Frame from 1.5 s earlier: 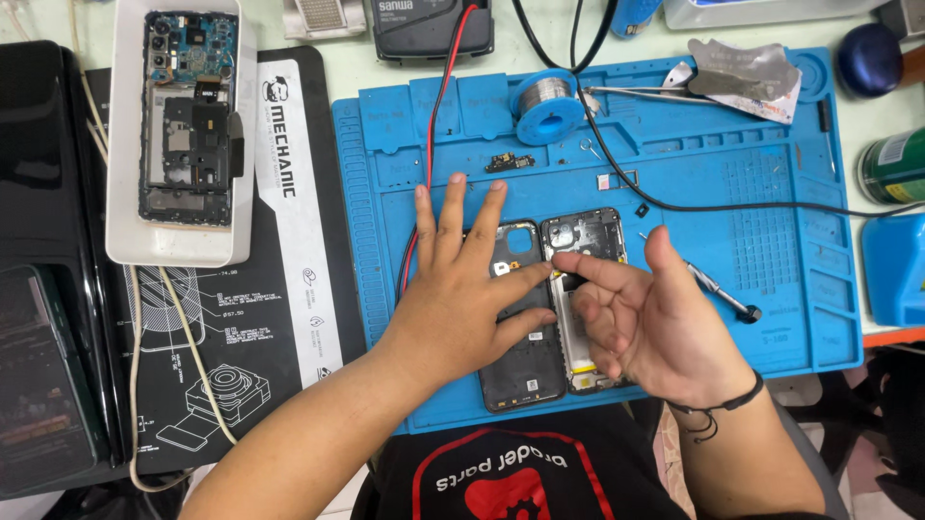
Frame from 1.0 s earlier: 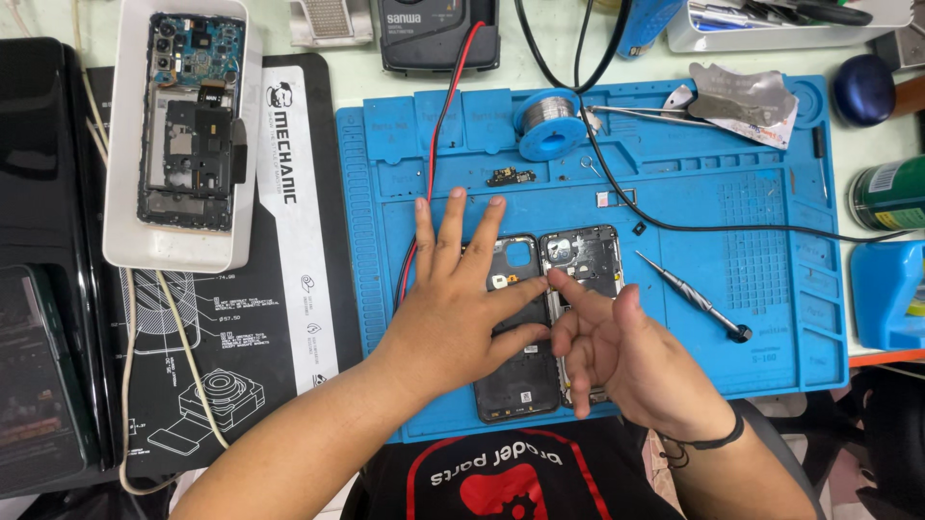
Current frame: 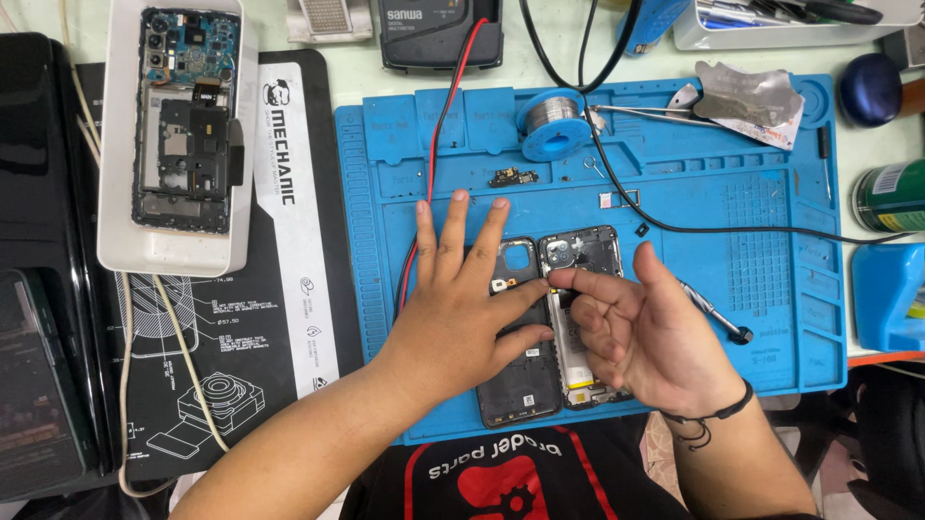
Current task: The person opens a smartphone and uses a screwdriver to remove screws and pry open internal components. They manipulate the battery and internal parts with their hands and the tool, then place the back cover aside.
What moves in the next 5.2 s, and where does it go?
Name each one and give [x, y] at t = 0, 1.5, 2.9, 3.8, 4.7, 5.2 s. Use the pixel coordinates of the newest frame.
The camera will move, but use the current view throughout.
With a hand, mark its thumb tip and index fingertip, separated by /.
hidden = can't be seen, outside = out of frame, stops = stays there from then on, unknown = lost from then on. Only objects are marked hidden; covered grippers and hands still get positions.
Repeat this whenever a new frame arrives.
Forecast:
left hand: [547, 340]/[542, 287] [560, 330]/[549, 264] [562, 332]/[548, 266] [579, 329]/[554, 244] [580, 347]/[555, 241] [580, 348]/[549, 241]
right hand: [655, 243]/[552, 281] [613, 295]/[608, 277] [624, 284]/[620, 276] [634, 292]/[621, 237] [602, 295]/[598, 231] [590, 296]/[564, 233]

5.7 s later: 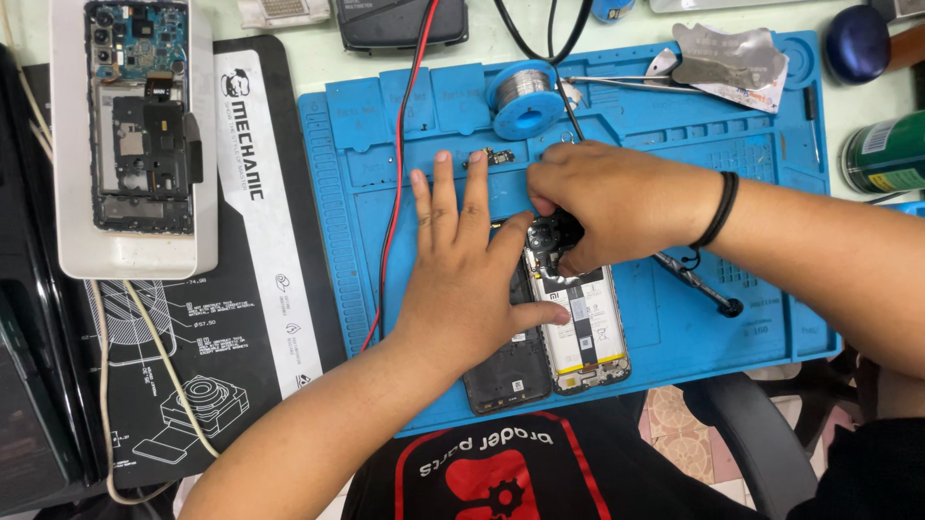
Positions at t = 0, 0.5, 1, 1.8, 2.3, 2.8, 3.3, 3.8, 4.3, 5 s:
precision screwdriver: [688, 277] [688, 273] [689, 269] [599, 253] [603, 251] [603, 259] [599, 252] [564, 305] [536, 319] [640, 268]
left hand: [565, 322]/[525, 214] [563, 325]/[526, 216] [564, 325]/[526, 228] [562, 323]/[523, 230] [562, 329]/[530, 258] [540, 289]/[534, 266] [538, 313]/[517, 277] [521, 301]/[490, 238] [505, 280]/[479, 231] [539, 302]/[517, 234]
right hand: [570, 273]/[544, 210] [598, 257]/[584, 202] [672, 281]/[671, 255] [613, 277]/[599, 255] [609, 266]/[592, 244] [613, 275]/[593, 252] [591, 279]/[589, 252] [574, 274]/[545, 275] [568, 284]/[544, 278] [635, 298]/[623, 256]

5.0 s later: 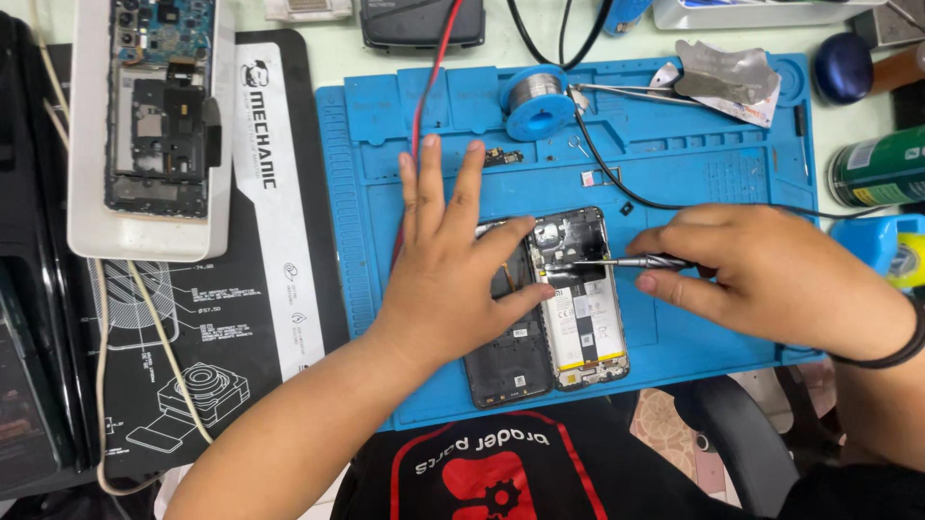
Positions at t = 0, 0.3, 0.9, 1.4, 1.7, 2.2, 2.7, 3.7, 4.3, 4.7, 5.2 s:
precision screwdriver: [645, 261] [676, 276] [644, 294] [675, 287] [668, 299] [664, 284] [637, 295] [638, 319] [653, 310] [650, 309] [664, 317]
left hand: [546, 292]/[527, 226] [567, 295]/[552, 236] [577, 272]/[580, 274] [573, 245]/[555, 241] [580, 257]/[565, 241] [576, 255]/[567, 246] [578, 255]/[566, 246] [574, 258]/[632, 214] [565, 269]/[637, 216] [570, 271]/[635, 214] [562, 259]/[623, 214]
right hand: [638, 291]/[627, 252] [657, 298]/[656, 268] [625, 313]/[613, 267] [669, 295]/[652, 261] [660, 303]/[645, 274] [667, 291]/[652, 269] [641, 305]/[629, 276] [630, 323]/[628, 292] [645, 317]/[643, 286] [643, 314]/[637, 284] [649, 317]/[649, 287]

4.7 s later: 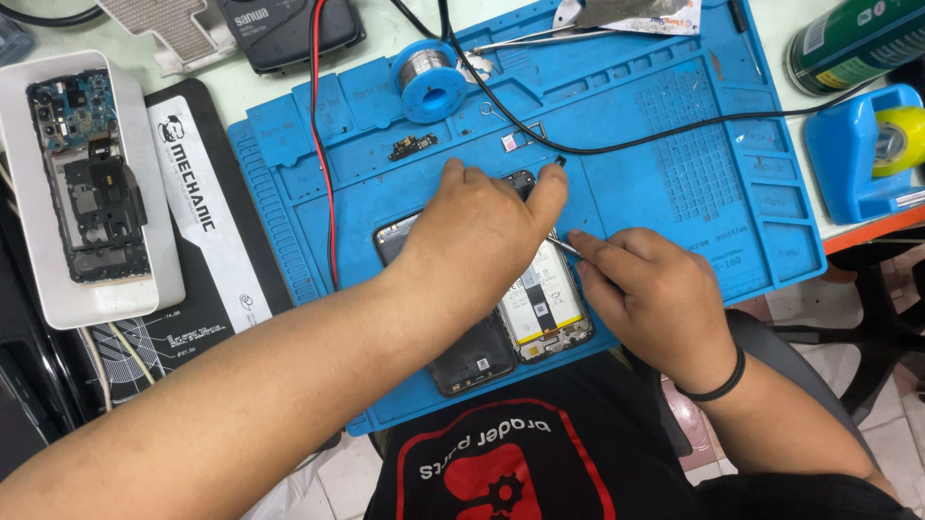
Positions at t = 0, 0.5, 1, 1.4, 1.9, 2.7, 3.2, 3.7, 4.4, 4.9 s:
precision screwdriver: [590, 260] [605, 266] [622, 218] [551, 205] [528, 234] [597, 213] [602, 211] [580, 221] hidden hidden
black motherboard cover plate: [519, 185] [519, 185] [519, 185] [519, 185] [498, 206] [507, 205] [504, 204] [501, 209] [497, 220] [496, 221]
left hand: [500, 239]/[547, 166] [489, 229]/[532, 170] [489, 247]/[493, 154] [488, 240]/[490, 171] [495, 257]/[456, 134] [496, 258]/[477, 183] [492, 248]/[489, 231] [472, 251]/[469, 176] [470, 239]/[456, 173] [473, 236]/[449, 172]
right hand: [585, 267]/[571, 238] [591, 269]/[583, 238] [616, 226]/[610, 193] [534, 229]/[528, 191] [546, 227]/[531, 214] [576, 215]/[574, 174] [587, 219]/[588, 185] [554, 224]/[535, 188] [507, 245]/[471, 183] [495, 244]/[477, 186]

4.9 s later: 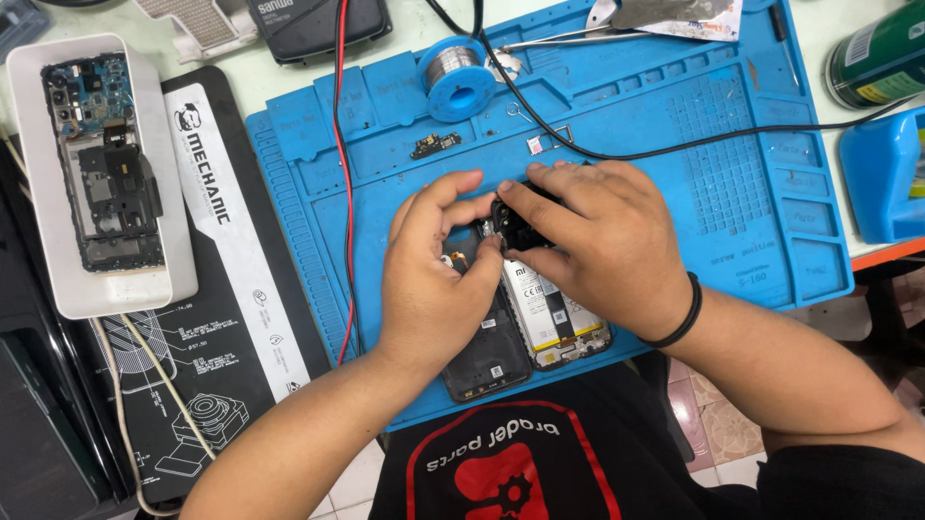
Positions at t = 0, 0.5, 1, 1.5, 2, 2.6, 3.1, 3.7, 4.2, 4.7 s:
black motherboard cover plate: [517, 225] [516, 226] [515, 223] [514, 222] [514, 222] [521, 219] [514, 210] [515, 210] [516, 211] [526, 207]
left hand: [495, 241]/[474, 174] [492, 244]/[493, 202] [492, 239]/[490, 200] [490, 238]/[489, 204] [490, 240]/[489, 203] [490, 240]/[486, 201] [485, 242]/[489, 209] [489, 239]/[488, 206] [492, 250]/[496, 208] [518, 245]/[506, 231]
right hand: [516, 250]/[503, 192] [515, 252]/[504, 191] [516, 253]/[505, 190] [511, 250]/[508, 191] [511, 250]/[507, 189] [533, 253]/[520, 193] [544, 233]/[541, 231] [543, 241]/[540, 231] [544, 244]/[535, 227] [613, 214]/[596, 187]

